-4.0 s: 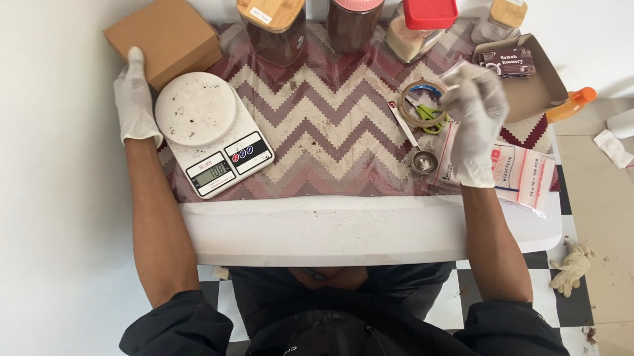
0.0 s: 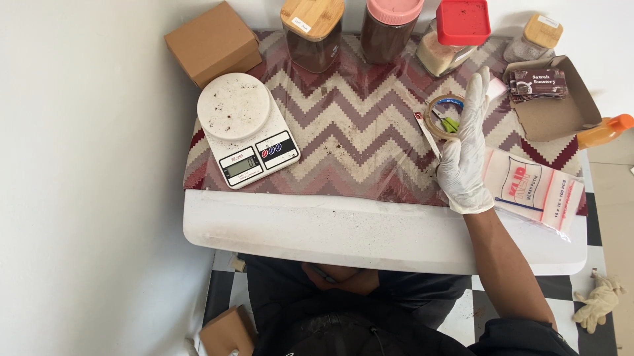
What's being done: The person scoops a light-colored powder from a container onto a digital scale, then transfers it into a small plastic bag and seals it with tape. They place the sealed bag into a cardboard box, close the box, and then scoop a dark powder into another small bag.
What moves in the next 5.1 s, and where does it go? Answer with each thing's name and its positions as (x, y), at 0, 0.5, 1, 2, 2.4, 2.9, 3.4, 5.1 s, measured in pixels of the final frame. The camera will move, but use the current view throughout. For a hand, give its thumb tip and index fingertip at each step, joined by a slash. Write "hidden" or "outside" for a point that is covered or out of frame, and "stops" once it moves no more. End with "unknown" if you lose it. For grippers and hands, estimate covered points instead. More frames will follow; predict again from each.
brown cardboard box with hinged lid: hidden hidden (169, 286) (375, 129) (375, 134) (377, 109) (374, 114) hidden
right hand: (452, 144)/(478, 79) (448, 140)/(474, 76) (411, 162)/(424, 89) (374, 173)/(402, 95) (383, 165)/(430, 80) (375, 170)/(435, 84) (379, 165)/(407, 90) (500, 101)/(500, 85)

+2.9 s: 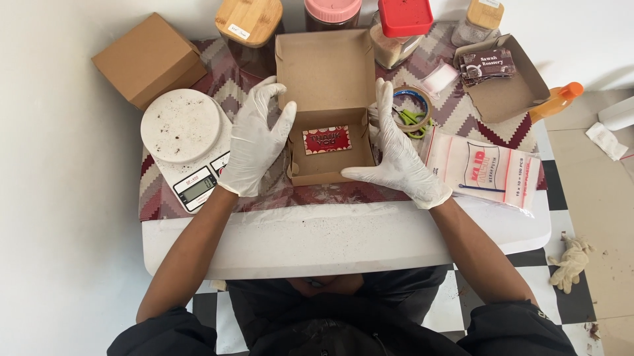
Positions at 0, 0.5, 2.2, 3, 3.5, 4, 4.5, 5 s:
brown cardboard box with hinged lid: (328, 119) (326, 122) hidden hidden (220, 339) (218, 332) stops
pack of zip bags with red print: (483, 169) (483, 169) (483, 169) (489, 161) (490, 154) (484, 168) (497, 167) (499, 168)
small clear zip bag: hidden hidden hidden hidden hidden hidden (455, 156) (451, 143)
right hand: (338, 178)/(386, 84) (342, 172)/(359, 92) (450, 95)/(448, 79) (445, 176)/(467, 118) (445, 170)/(496, 121) (442, 168)/(484, 130) (446, 167)/(490, 129) (443, 169)/(491, 128)

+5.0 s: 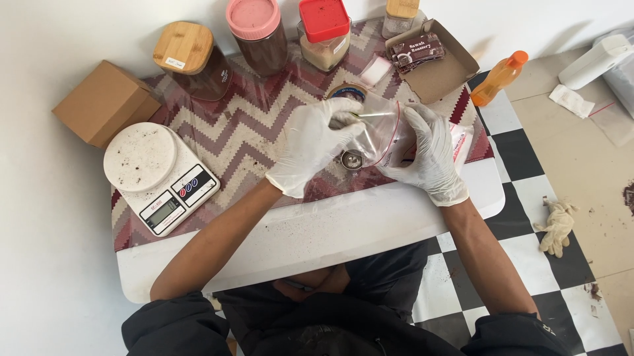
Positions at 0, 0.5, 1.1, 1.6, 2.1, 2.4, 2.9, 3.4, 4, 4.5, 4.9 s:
pack of zip bags with red print: (416, 141) (413, 141) (409, 138) (393, 147) stops
small clear zip bag: (374, 127) (364, 122) (275, 114) (277, 115) (277, 157) (269, 159) (274, 160) (263, 154) (275, 160) (272, 163) (272, 168)
clear square jar of dark powder: (203, 75) (203, 75) (203, 75) (203, 75) (203, 75) (203, 75) (203, 75) (203, 75) (203, 75) (203, 75) (189, 81)
large square bamboo lid with label: (183, 46) (183, 46) (183, 46) (183, 46) (183, 46) (183, 46) (183, 46) (183, 46) (183, 46) (183, 46) (166, 51)
left hand: (360, 127)/(362, 110) (345, 115)/(350, 111) (247, 110)/(253, 107) (256, 113)/(258, 107) (279, 151)/(261, 160) (263, 145)/(259, 160) (266, 152)/(258, 167) (261, 151)/(251, 168) (285, 165)/(260, 130) (286, 169)/(271, 143) (285, 175)/(270, 149)
right hand: (378, 152)/(405, 105) (376, 154)/(402, 105) (380, 150)/(385, 109) (310, 117)/(306, 112) (271, 157)/(277, 155) (270, 160)/(274, 157) (279, 144)/(286, 149) (281, 150)/(274, 144) (264, 174)/(266, 143) (200, 106)/(188, 57) (173, 77)/(161, 34)

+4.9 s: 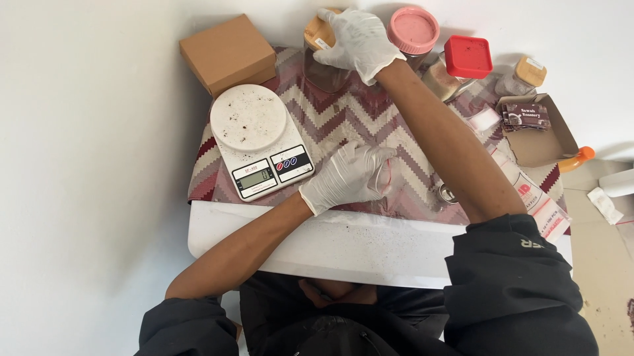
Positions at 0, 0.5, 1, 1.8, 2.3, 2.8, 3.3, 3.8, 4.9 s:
small clear zip bag: (381, 174) (389, 202) (387, 197) (386, 185) (368, 149) (341, 123) (341, 118) stops
clear square jar of dark powder: (326, 65) (371, 119) (373, 119) (394, 110) stops
large square bamboo lid with label: (325, 32) (376, 99) (380, 88) (474, 48) (487, 52) stops
metal measuring scoop: (443, 188) (443, 188) (443, 188) (443, 188) (439, 174) (482, 86) (392, 102) (376, 103) (404, 82)
left hand: (388, 184)/(391, 156) (397, 198)/(406, 191) (389, 211)/(406, 182) (392, 192)/(400, 165) (379, 153)/(378, 119) (351, 125)/(343, 94) (359, 122)/(346, 86) (356, 126)/(344, 91) (359, 129)/(352, 100)
right hand: (318, 57)/(321, 15) (368, 125)/(365, 75) (372, 120)/(366, 64) (448, 59)/(491, 35) (433, 169)/(436, 156) (474, 85)/(472, 89) (390, 102)/(386, 105) (374, 104)/(381, 116) (423, 61)/(409, 84)

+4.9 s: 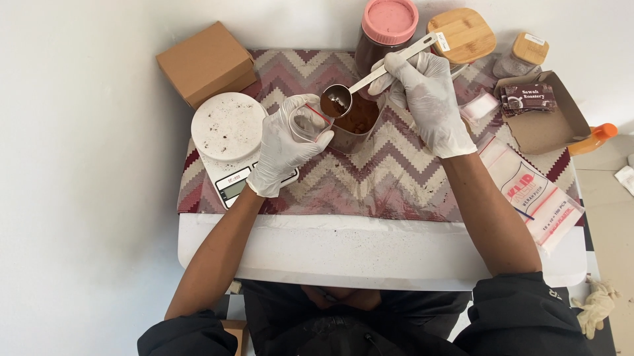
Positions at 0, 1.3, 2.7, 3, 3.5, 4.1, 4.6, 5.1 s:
metal measuring scoop: (369, 79) (358, 86) (366, 108) (367, 101) (377, 74) (333, 106) (369, 85) (358, 113)
right hand: (387, 54)/(375, 80) (376, 61)/(361, 78) (362, 101)/(364, 114) (374, 76)/(367, 100) (399, 48)/(384, 66) (350, 96)/(341, 105) (386, 70)/(377, 84) (363, 98)/(400, 125)

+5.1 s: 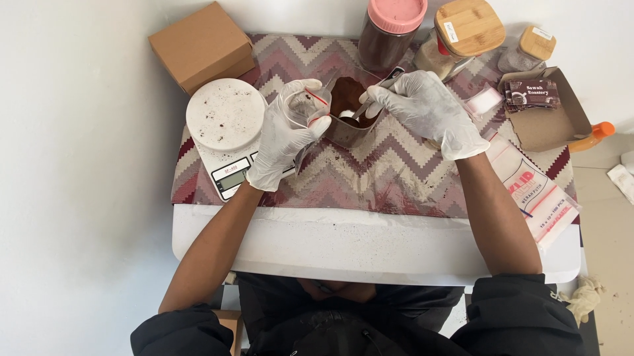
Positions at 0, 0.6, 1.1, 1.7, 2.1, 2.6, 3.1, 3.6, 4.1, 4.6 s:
metal measuring scoop: (364, 105) (377, 94) (384, 86) (365, 77) (346, 99) (381, 69) (377, 89) (381, 98) (387, 85) (389, 80)
left hand: (326, 120)/(318, 86) (325, 119)/(319, 87) (327, 120)/(319, 87) (336, 126)/(329, 94) (332, 124)/(325, 92) (325, 119)/(317, 86) (327, 119)/(318, 86) (328, 120)/(319, 88) stops
right hand: (368, 89)/(405, 119) (391, 64)/(383, 100) (404, 58)/(394, 88) (400, 47)/(372, 70) (376, 82)/(355, 93) (410, 49)/(388, 62) (382, 80)/(383, 87) (394, 59)/(395, 104) (411, 45)/(396, 84) (407, 51)/(390, 78)

